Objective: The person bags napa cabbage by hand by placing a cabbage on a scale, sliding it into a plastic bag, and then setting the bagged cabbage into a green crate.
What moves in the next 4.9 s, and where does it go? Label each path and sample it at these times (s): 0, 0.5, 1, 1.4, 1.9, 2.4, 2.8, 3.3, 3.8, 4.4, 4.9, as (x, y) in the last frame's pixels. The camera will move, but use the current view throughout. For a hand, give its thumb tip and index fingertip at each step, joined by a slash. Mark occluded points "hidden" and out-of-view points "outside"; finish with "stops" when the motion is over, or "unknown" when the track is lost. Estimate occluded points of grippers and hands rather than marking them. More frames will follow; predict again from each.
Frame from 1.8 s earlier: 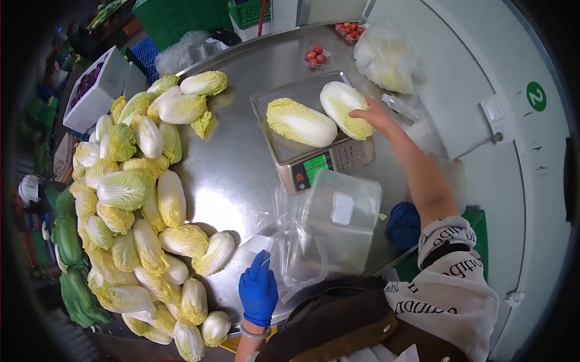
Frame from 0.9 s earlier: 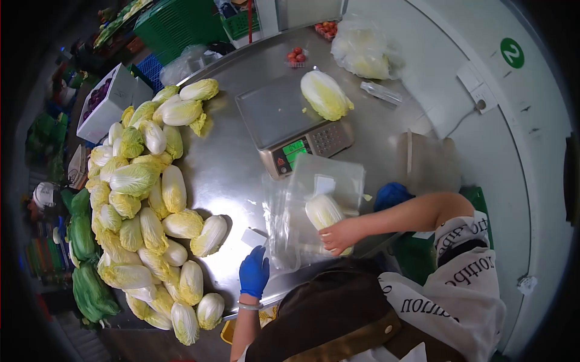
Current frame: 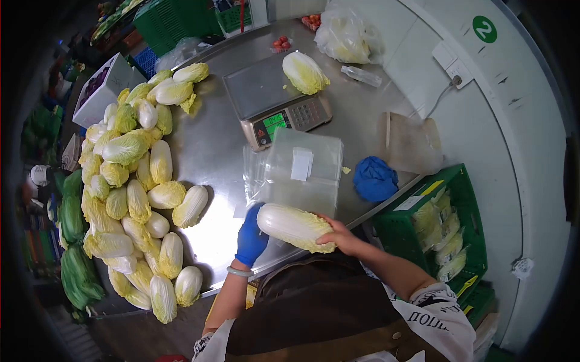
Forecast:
yellow napa cabbage: (295, 227) (295, 233) (306, 236) (309, 234) (304, 239) stops
clear plastic bag: (270, 201) (274, 215) (288, 220) (312, 235) (317, 257) (313, 267) (318, 275) (323, 276) (324, 276) (318, 268) (320, 259)
left hand: (261, 230)/(263, 206) (277, 254)/(289, 234) (299, 266)/(310, 247) (329, 286)/(346, 270) (317, 290)/(318, 282) (300, 303)/(286, 292) (310, 308)/(307, 300) (305, 307)/(308, 297) (306, 306)/(308, 299) (304, 306)/(305, 300) (306, 296)/(314, 285)
right hand: (318, 240)/(311, 215) (311, 247)/(301, 237) (326, 249)/(310, 245) (326, 252)/(319, 239) (321, 251)/(310, 245) (324, 286)/(319, 284) (312, 312)/(313, 306) (310, 310)/(311, 306) (313, 311)/(314, 307) (366, 293)/(364, 290) (347, 270)/(343, 265)

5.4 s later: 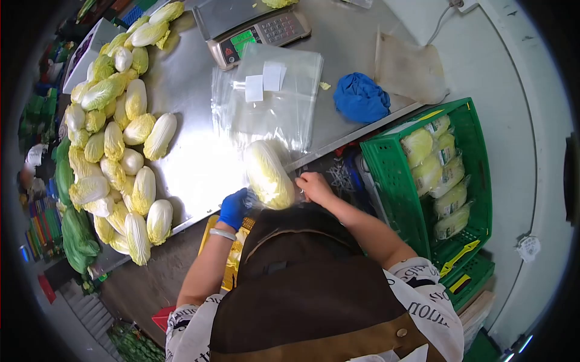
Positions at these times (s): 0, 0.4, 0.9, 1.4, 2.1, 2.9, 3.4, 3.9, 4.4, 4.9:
yellow napa cabbage: (269, 176) (264, 169) (312, 154) (451, 210) (436, 205) stops
pale green napa cabbage: (279, 3) (279, 3) (279, 3) (279, 3) (279, 3) (279, 3) outside (240, 117) (245, 137) (237, 147)
clear plastic bag: (269, 176) (264, 165) (313, 154) (449, 211) (436, 206) stops
clear plastic bag: hidden hidden hidden hidden (256, 107) (177, 96) (212, 89) (213, 86) (206, 113) (215, 140)
left hand: (246, 193)/(251, 193) (244, 196)/(246, 191) (278, 147)/(285, 124) (364, 154)/(368, 144) (250, 118)/(251, 116) (152, 119)/(148, 114) (215, 121)/(213, 108) (210, 133)/(214, 99) (210, 157)/(213, 121) (238, 197)/(249, 175)
right hand: (296, 176)/(302, 186) (271, 197)/(258, 184) (370, 139)/(348, 127) (454, 218)/(458, 210) (340, 161)/(346, 152) (231, 67)/(236, 48) outside (248, 121)/(251, 99) (255, 140)/(257, 130) (257, 161)/(255, 151)

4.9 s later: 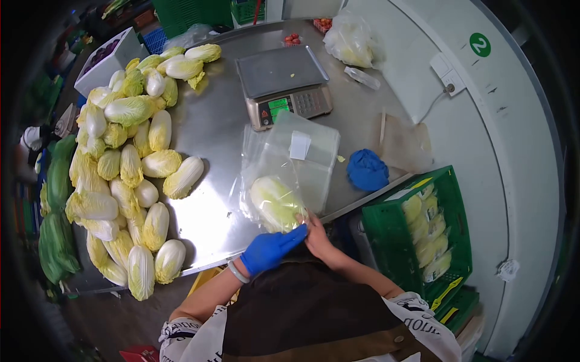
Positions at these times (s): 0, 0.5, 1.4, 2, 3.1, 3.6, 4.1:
pale green napa cabbage: (276, 204) (286, 214) (293, 231) (293, 231) (283, 234) (276, 223) (417, 190)
clear plastic bag: (270, 195) (295, 222) (297, 241) (295, 242) (284, 233) (280, 222) (420, 190)
left hand: (281, 246)/(299, 227) (308, 276)/(330, 262) (282, 278)/(283, 268) (280, 280)/(270, 264) (261, 247)/(265, 249) (249, 227)/(240, 218) (417, 233)/(414, 225)
right hand: (299, 217)/(293, 208) (306, 218)/(293, 214) (289, 290)/(290, 284) (303, 292)/(303, 287) (311, 232)/(312, 238) (280, 242)/(276, 218) (436, 217)/(418, 202)

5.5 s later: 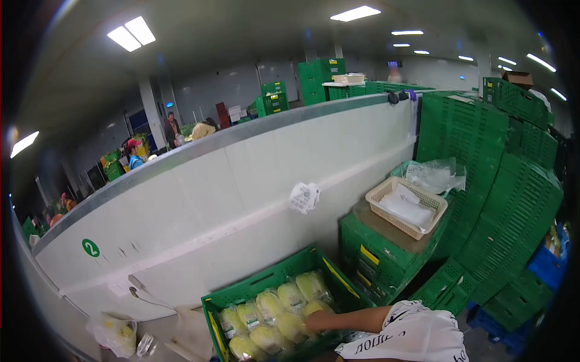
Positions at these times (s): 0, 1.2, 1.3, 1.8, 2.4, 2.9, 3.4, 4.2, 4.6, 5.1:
left hand: (272, 361)/(268, 360) outside outside outside unknown
right hand: (299, 339)/(305, 334) (280, 361)/(281, 357) (280, 359)/(280, 355) outside unknown

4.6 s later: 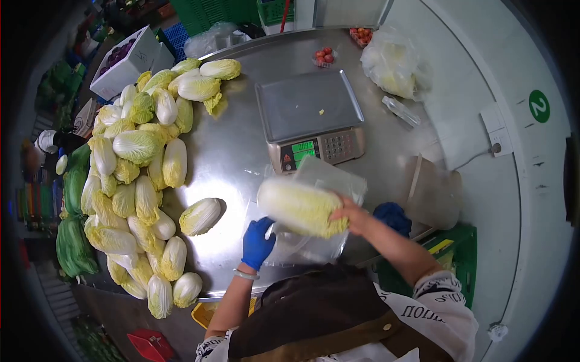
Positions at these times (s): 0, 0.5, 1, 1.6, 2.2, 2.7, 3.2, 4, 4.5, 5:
yellow napa cabbage: (302, 208) (305, 247) (333, 261) (323, 259) (324, 270) (320, 276) (311, 275) (311, 275) (311, 275) (312, 285)
clear plastic bag: (276, 231) (306, 236) (361, 285) (352, 309) (338, 307) (325, 299) (326, 301) (324, 306) (322, 310) (318, 299)
left hand: (274, 235)/(274, 219) (283, 261)/(298, 243) (316, 300)/(343, 288) (325, 319)/(352, 320) (324, 329)/(337, 324) (307, 326)/(300, 311) (304, 318)/(303, 308) (293, 321)/(289, 308) (289, 322)/(293, 314) (286, 295)/(292, 298)
right hand: (330, 216)/(318, 191) (314, 272)/(316, 253) (321, 288)/(338, 270) (332, 287)/(329, 274) (342, 286)/(329, 278) (338, 288)/(327, 279) (309, 328)/(308, 322) (332, 334)/(333, 330) (353, 319)/(344, 315) (339, 288)/(336, 297)

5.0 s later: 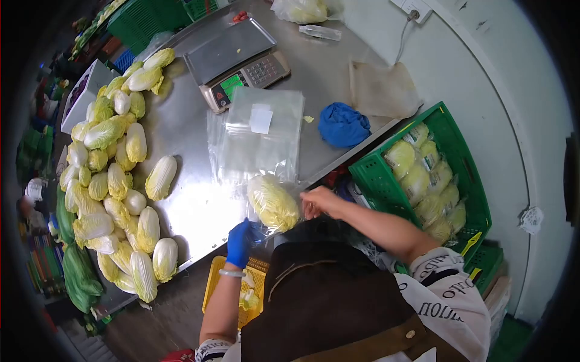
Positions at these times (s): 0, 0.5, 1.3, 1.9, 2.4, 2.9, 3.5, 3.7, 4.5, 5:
yellow napa cabbage: (274, 204) (264, 191) (470, 226) (462, 253) (459, 239) hidden hidden hidden hidden hidden
white and yellow napa cabbage: (161, 177) (161, 177) (161, 177) (161, 177) (161, 177) (161, 177) (163, 181) (162, 165) (183, 136) (183, 136)
white-stemmed napa cabbage: (121, 101) (121, 101) (121, 101) (121, 101) (121, 101) (121, 101) (121, 101) (121, 101) (117, 100) (182, 56)
clear plastic bag: (272, 205) (269, 182) (481, 231) (463, 253) (459, 240) hidden hidden hidden hidden hidden
clear plastic bag: hidden hidden hidden hidden (260, 156) (217, 167) (201, 157) (187, 156) (186, 141) (172, 141)
left hand: (249, 223)/(257, 227) (259, 228)/(260, 217) (446, 243)/(450, 223) (320, 195)/(322, 191) (252, 174)/(249, 169) (204, 175)/(203, 175) (213, 179)/(217, 177) (190, 183)/(191, 173) (183, 156)/(187, 150) (164, 163)/(166, 155)
right hand: (301, 196)/(304, 211) (270, 218)/(261, 209) (459, 236)/(463, 227) (449, 256)/(459, 245) (396, 203)/(397, 190) (238, 172)/(242, 179) (158, 181)/(140, 175) (156, 164)/(144, 150) (119, 111)/(122, 91) (186, 58)/(190, 47)

